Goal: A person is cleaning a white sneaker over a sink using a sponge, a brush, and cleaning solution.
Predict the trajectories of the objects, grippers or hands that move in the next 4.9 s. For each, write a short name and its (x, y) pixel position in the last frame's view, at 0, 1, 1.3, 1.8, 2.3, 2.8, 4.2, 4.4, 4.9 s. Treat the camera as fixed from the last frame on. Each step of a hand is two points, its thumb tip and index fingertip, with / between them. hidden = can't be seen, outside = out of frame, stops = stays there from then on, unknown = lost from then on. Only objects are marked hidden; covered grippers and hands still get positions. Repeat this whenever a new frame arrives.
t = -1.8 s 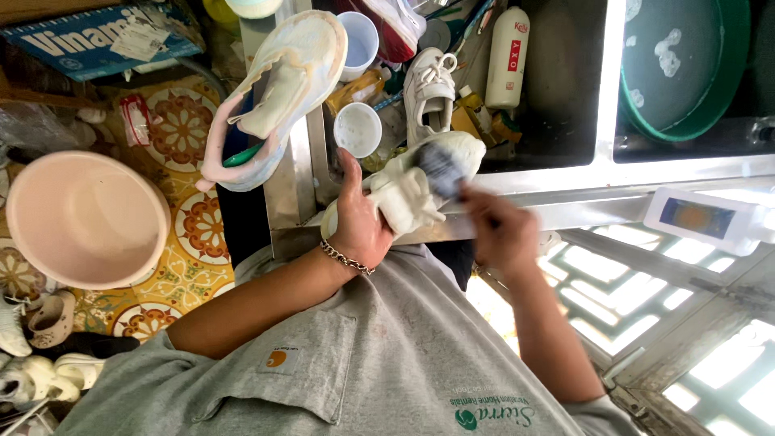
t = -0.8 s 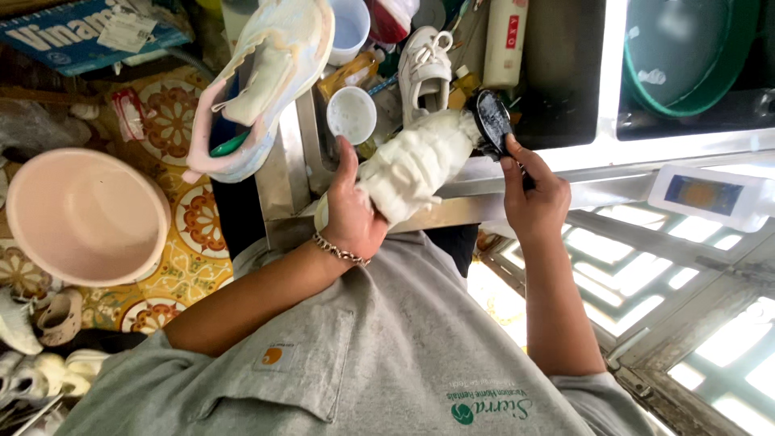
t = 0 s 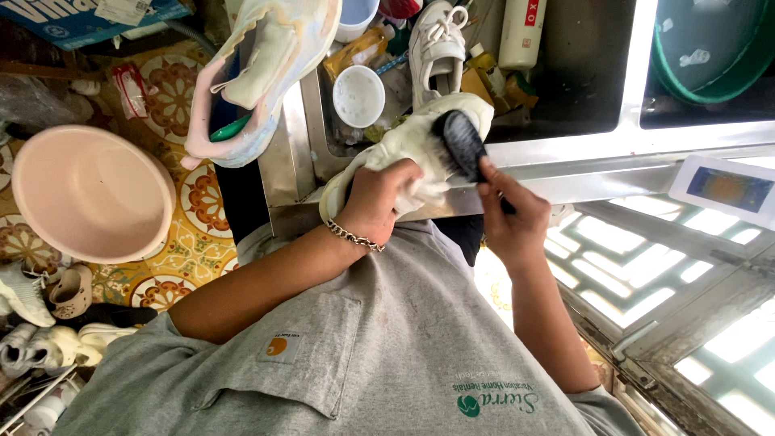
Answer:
white sneaker: (414, 151) (412, 159) (415, 151) (447, 136) stops
black scrubbing brush: (465, 145) (442, 171) (421, 179) (562, 122) (535, 115) (460, 154) (466, 142) (456, 157) (514, 130)
left hand: (424, 172)/(415, 158) (406, 204)/(402, 180) (410, 204)/(401, 186) (459, 196)/(449, 198) (464, 190)/(442, 200) (467, 193)/(448, 199) (465, 192)/(466, 194) (467, 196)/(459, 201) (472, 199)/(464, 200)
right hand: (484, 183)/(485, 166) (477, 193)/(472, 192) (456, 202)/(453, 199) (569, 167)/(575, 146) (546, 157)/(544, 147) (491, 187)/(488, 180) (494, 183)/(485, 178) (493, 188)/(495, 188) (522, 174)/(518, 170)

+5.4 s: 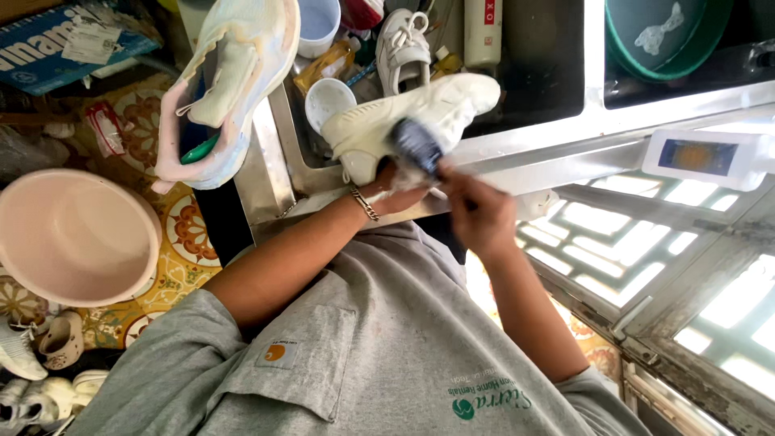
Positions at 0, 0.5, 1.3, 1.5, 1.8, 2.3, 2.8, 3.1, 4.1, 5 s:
white sneaker: (409, 121) (439, 71) (410, 87) (417, 84) (397, 100) (391, 95) (400, 99) (404, 93) (394, 95) (404, 86)
black scrubbing brush: (419, 148) (470, 105) (435, 120) (424, 114) (455, 84) (373, 198) (438, 133) (392, 191) (381, 194) (443, 97)
left hand: (438, 177)/(430, 176) (383, 139)/(391, 126) (364, 53)/(415, 61) (375, 49)/(416, 64) (352, 47)/(387, 56) (341, 44)/(394, 58) (361, 45)/(404, 63) (359, 47)/(409, 66) (348, 41)/(400, 56) (343, 55)/(414, 71)
right hand: (453, 181)/(450, 171) (493, 150)/(490, 146) (467, 145)/(464, 133) (459, 155)/(455, 166) (466, 139)/(462, 139) (430, 192)/(416, 199) (467, 162)/(463, 160) (440, 194)/(430, 194) (432, 209)/(421, 205) (466, 149)/(463, 147)

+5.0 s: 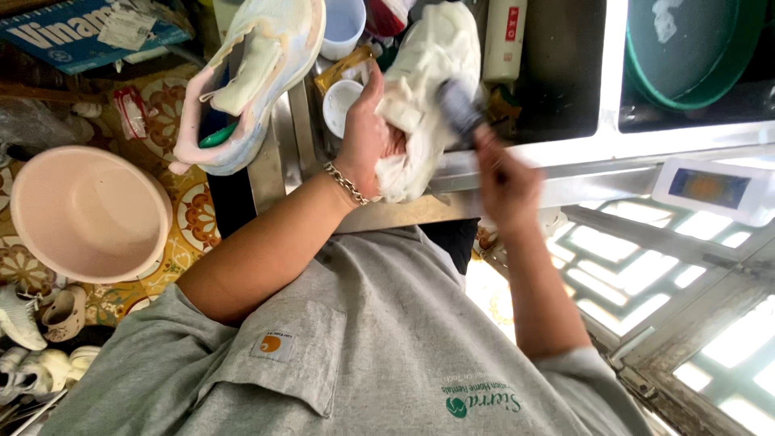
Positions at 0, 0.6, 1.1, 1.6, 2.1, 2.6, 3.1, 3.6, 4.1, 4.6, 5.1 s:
white sneaker: (424, 97) (450, 110) (474, 112) (471, 112) (443, 141) (426, 132) (417, 139) (415, 142) (412, 138) (411, 140) (411, 133)
black scrubbing brush: (461, 111) (484, 117) (440, 170) (581, 136) (535, 114) (514, 121) (509, 84) (519, 104) (497, 105) (472, 101) (458, 115)
left hand: (368, 63)/(435, 84) (361, 66)/(474, 71) (390, 94)/(412, 79) (479, 178)/(469, 179) (453, 148)/(454, 145) (442, 141)/(448, 140) (425, 164)/(421, 169) (402, 148)/(385, 152) (414, 156)/(419, 138) (414, 160)/(413, 141) (411, 164)/(417, 137)
right hand: (479, 164)/(476, 162) (496, 161)/(495, 156) (480, 197)/(475, 193) (577, 172)/(544, 178) (504, 156)/(501, 160) (481, 160)/(479, 166) (451, 152)/(480, 147) (449, 158)/(478, 158) (472, 157)/(480, 146) (500, 114)/(495, 93) (474, 112)/(473, 115)

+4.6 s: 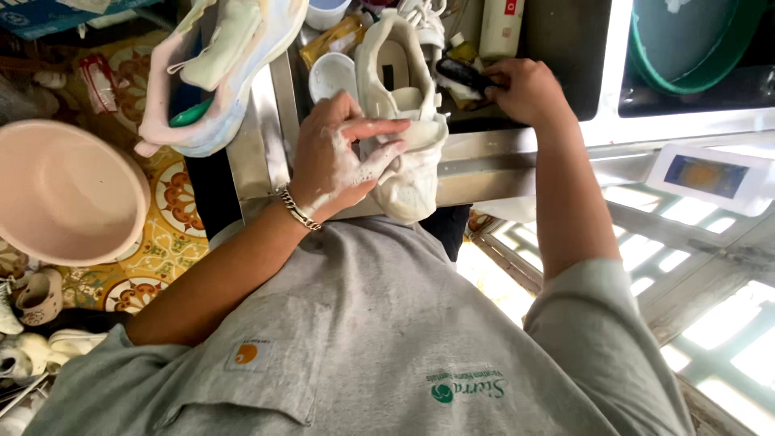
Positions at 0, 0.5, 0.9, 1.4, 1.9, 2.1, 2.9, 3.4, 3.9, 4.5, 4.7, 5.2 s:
white sneaker: (403, 121) (403, 113) (389, 123) (376, 143) (368, 143) (369, 150) (378, 151) (379, 148) (361, 143) (365, 142) (381, 147) (378, 147)
black scrubbing brush: (466, 79) (449, 93) hidden hidden hidden hidden hidden hidden hidden hidden hidden hidden
yellow wooden block brush: (461, 78) (461, 78) (433, 76) (399, 72) (366, 69) (337, 58) (452, 137) (445, 113) (386, 173) (385, 166) (439, 116) (489, 111)
left hand: (406, 143)/(405, 122) (402, 147)/(409, 118) (413, 157)/(397, 121) (411, 174)/(392, 146) (406, 168)/(403, 134) (405, 169)/(411, 138) (407, 162)/(418, 140) (411, 170)/(410, 139) (406, 163)/(391, 154) (403, 161)/(392, 153) (410, 158)/(398, 149) (398, 150)/(399, 117)
right hand: (494, 93)/(490, 71) (467, 90)/(465, 94) (447, 82)/(449, 77) (461, 80)/(474, 60) (365, 77)/(353, 65) (333, 81)/(338, 72) (474, 117)/(448, 121) (454, 94)/(454, 114) (411, 130)/(414, 141) (401, 127)/(416, 145) (444, 94)/(444, 115) (510, 116)/(482, 103)

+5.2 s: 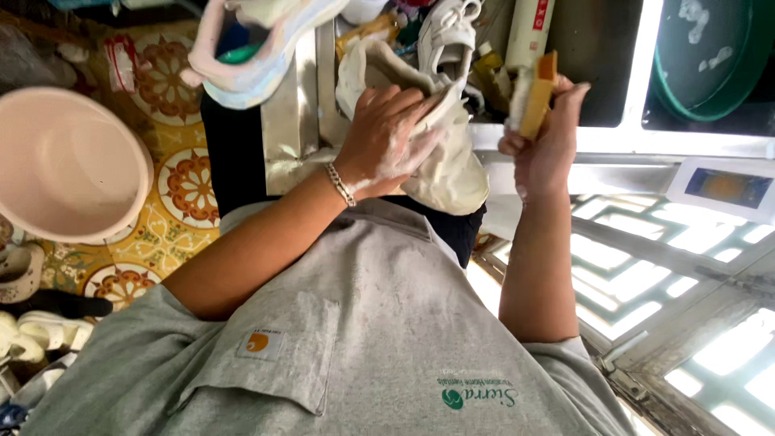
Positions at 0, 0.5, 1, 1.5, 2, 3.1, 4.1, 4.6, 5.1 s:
white sneaker: (418, 124) (410, 121) (408, 121) (406, 116) (405, 116) (414, 117) (406, 113) (404, 111) (412, 118)
yellow wooden block brush: (534, 97) (478, 115) (476, 127) (455, 147) (459, 144) (483, 120) (452, 141) (442, 144) (477, 119)
left hand: (438, 129)/(443, 95) (453, 129)/(454, 123) (454, 137)/(443, 125) (444, 134)/(432, 137) (448, 131)/(434, 135) (443, 128)/(428, 133) (430, 134)/(426, 134) stops
right hand: (566, 91)/(531, 86) (472, 134)/(491, 94) (472, 149)/(481, 116) (455, 162)/(467, 126) (454, 166)/(463, 132) (470, 150)/(476, 114) (454, 157)/(458, 123) (444, 162)/(447, 129) (462, 147)/(468, 112)

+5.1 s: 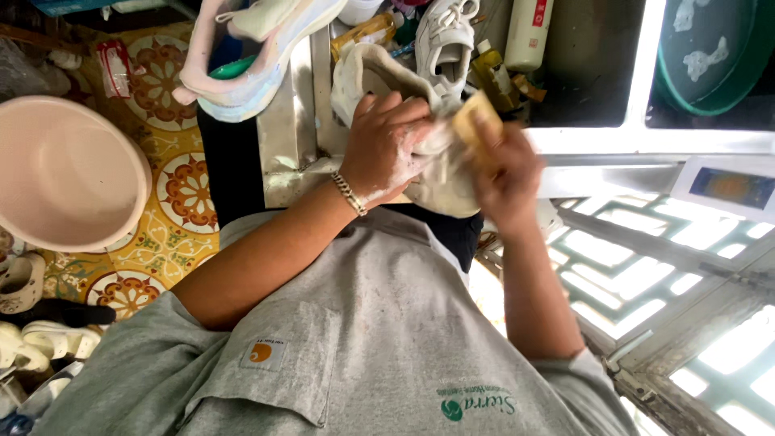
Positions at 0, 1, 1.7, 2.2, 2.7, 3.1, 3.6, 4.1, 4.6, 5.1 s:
white sneaker: (412, 127) (402, 123) (415, 127) (401, 121) (403, 128) (402, 114) (416, 135) (280, 174) (187, 120) (459, 29)
yellow wooden block brush: (478, 127) (436, 153) (487, 110) (425, 148) (436, 125) (423, 151) (501, 75) (531, 98) hidden hidden
pastel pink and blue sneaker: (253, 40) (253, 40) (253, 40) (253, 40) (253, 40) (253, 40) (253, 40) outside outside hidden
left hand: (436, 143)/(425, 143) (423, 141)/(424, 140) (425, 146)/(421, 138) (440, 147)/(424, 132) (429, 135)/(417, 72) (443, 140)/(425, 63) (431, 118)/(434, 100) (175, 102)/(219, 130) (96, 131)/(82, 108) (368, 68)/(378, 19)
right hand: (463, 156)/(469, 120) (446, 171)/(443, 141) (475, 142)/(477, 110) (439, 174)/(432, 142) (446, 157)/(438, 133) (440, 169)/(432, 147) (525, 129)/(524, 101) (310, 75)/(309, 51) (469, 58)/(470, 26) (420, 131)/(408, 96)

